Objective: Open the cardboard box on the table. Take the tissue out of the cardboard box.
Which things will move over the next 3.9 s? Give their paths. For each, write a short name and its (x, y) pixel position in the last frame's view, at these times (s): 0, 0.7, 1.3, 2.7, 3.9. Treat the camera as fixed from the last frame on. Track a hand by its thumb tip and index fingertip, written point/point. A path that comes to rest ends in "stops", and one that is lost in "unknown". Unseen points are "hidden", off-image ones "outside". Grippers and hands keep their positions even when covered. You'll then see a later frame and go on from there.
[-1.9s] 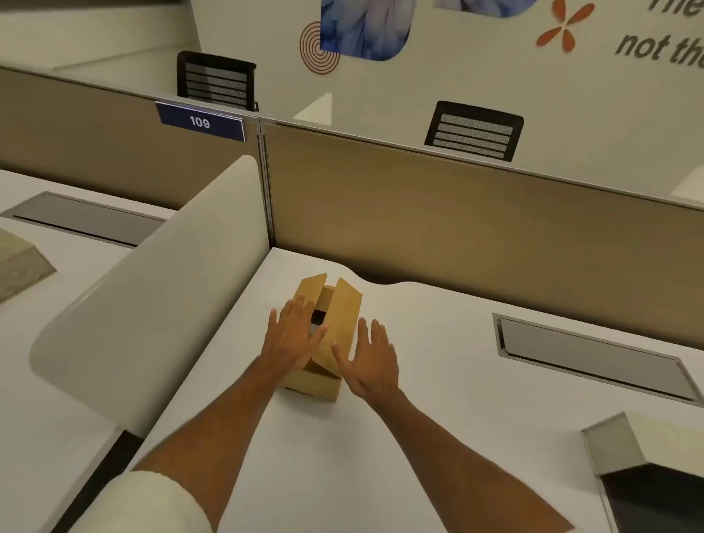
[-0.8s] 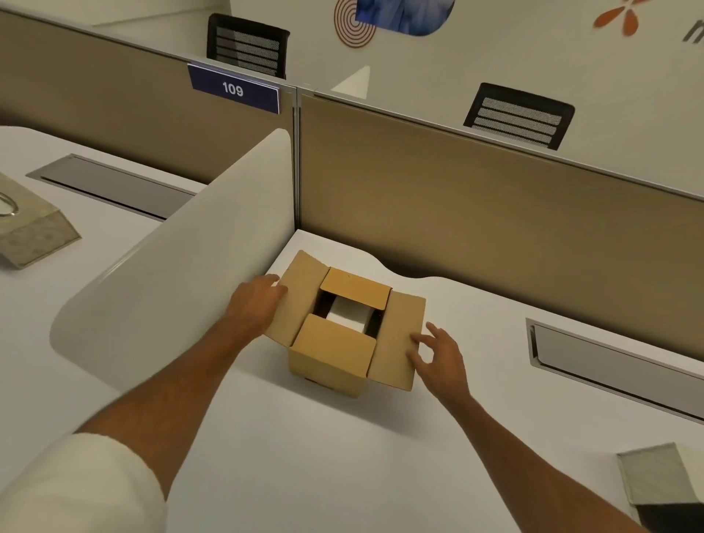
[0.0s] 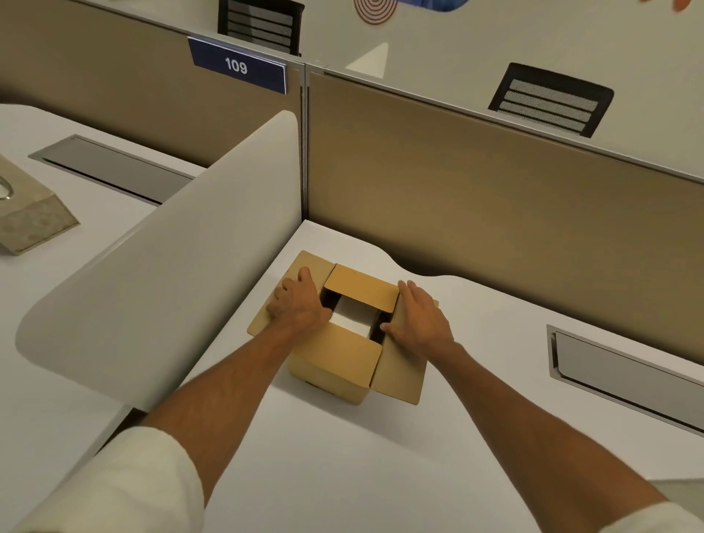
left hand: (328, 314)/(303, 279) (313, 372)/(313, 289) (314, 394)/(305, 303) (322, 391)/(317, 294) (323, 391)/(318, 297)
right hand: (380, 324)/(401, 283) (399, 269)/(406, 285) (399, 276)/(413, 284) (340, 329)/(357, 332) (331, 319)/(357, 322)

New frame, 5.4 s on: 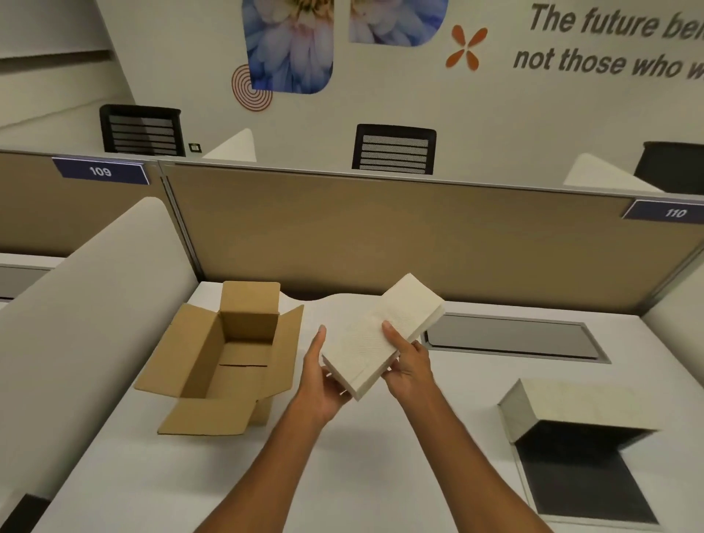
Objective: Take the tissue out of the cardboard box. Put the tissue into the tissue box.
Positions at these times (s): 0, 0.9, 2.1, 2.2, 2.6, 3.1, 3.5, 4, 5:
stack of white tissues: (381, 335) (550, 423) (602, 469) (599, 470) (596, 476) (595, 476) (591, 476) (594, 476) (602, 477)
left hand: (334, 328)/(357, 349) (523, 433)/(493, 422) (567, 450)/(527, 450) (563, 451)/(527, 451) (559, 459)/(527, 460) (559, 459)/(527, 461) (556, 458)/(522, 460) (554, 447)/(521, 454) (594, 527)/(555, 435)
right hand: (382, 330)/(397, 334) (611, 405)/(597, 405) (649, 464)/(652, 468) (645, 465)/(648, 469) (640, 471)/(643, 474) (638, 469)/(639, 474) (636, 469)/(637, 474) (631, 450)/(636, 465) outside/(607, 441)

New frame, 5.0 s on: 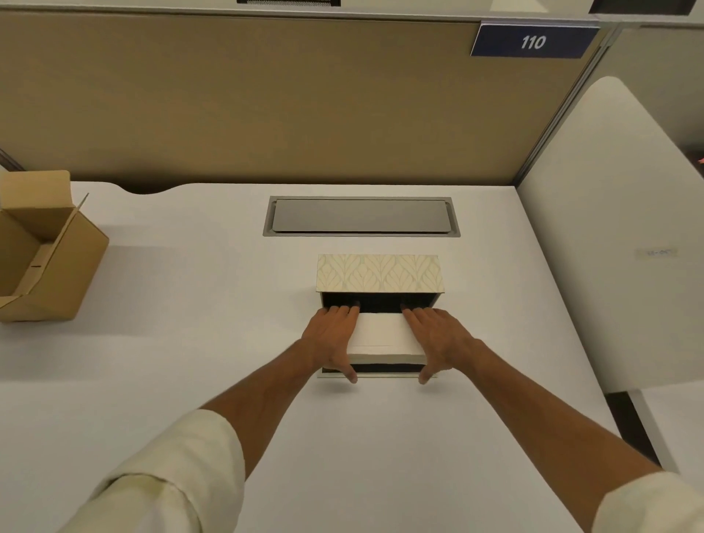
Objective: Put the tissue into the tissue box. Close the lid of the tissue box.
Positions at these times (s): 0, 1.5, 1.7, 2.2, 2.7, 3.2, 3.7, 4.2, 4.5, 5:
stack of white tissues: (383, 337) (378, 353) (378, 353) (378, 353) (378, 353) (378, 353) (378, 353) (378, 353) (378, 353) hidden
patterned cream tissue box: (380, 302) (380, 302) (380, 302) (378, 303) (379, 303) (379, 304) (379, 311) (380, 323) (380, 326) (381, 330)
left hand: (359, 378)/(355, 305) (307, 281)/(303, 296) (297, 257)/(299, 272) (316, 273)/(314, 276) (326, 285)/(312, 295) (326, 283)/(315, 288) (307, 285)/(320, 300) (309, 299)/(319, 320) (316, 293)/(317, 320) (339, 315)/(333, 330)
right hand: (416, 379)/(405, 307) (423, 296)/(432, 300) (449, 269)/(460, 266) (441, 282)/(441, 282) (430, 289)/(440, 280) (429, 290)/(439, 280) (441, 297)/(445, 301) (440, 311)/(446, 325) (444, 303)/(434, 331) (427, 323)/(429, 334)

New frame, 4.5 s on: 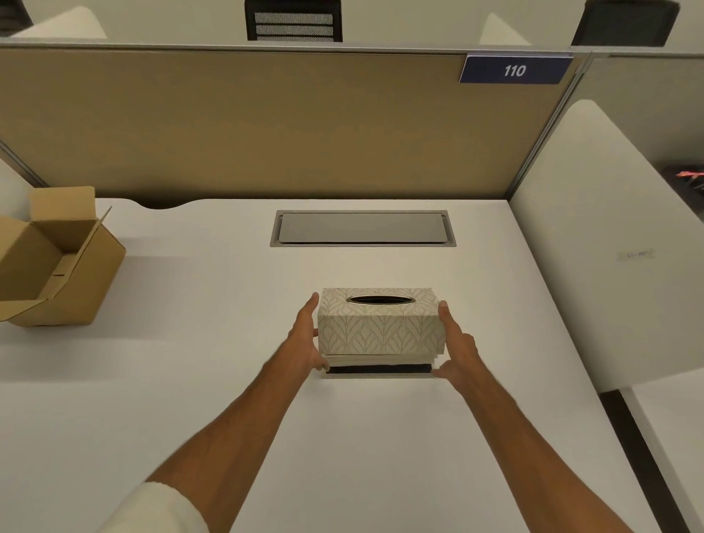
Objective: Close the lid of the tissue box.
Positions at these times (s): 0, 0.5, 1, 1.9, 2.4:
left hand: (320, 295)/(321, 323) (342, 315)/(337, 329) (341, 319)/(334, 339) (338, 342)/(334, 360) (337, 349)/(330, 360)
right hand: (439, 303)/(431, 330) (424, 322)/(427, 334) (426, 326)/(426, 332) (427, 348)/(427, 351) (433, 352)/(436, 365)

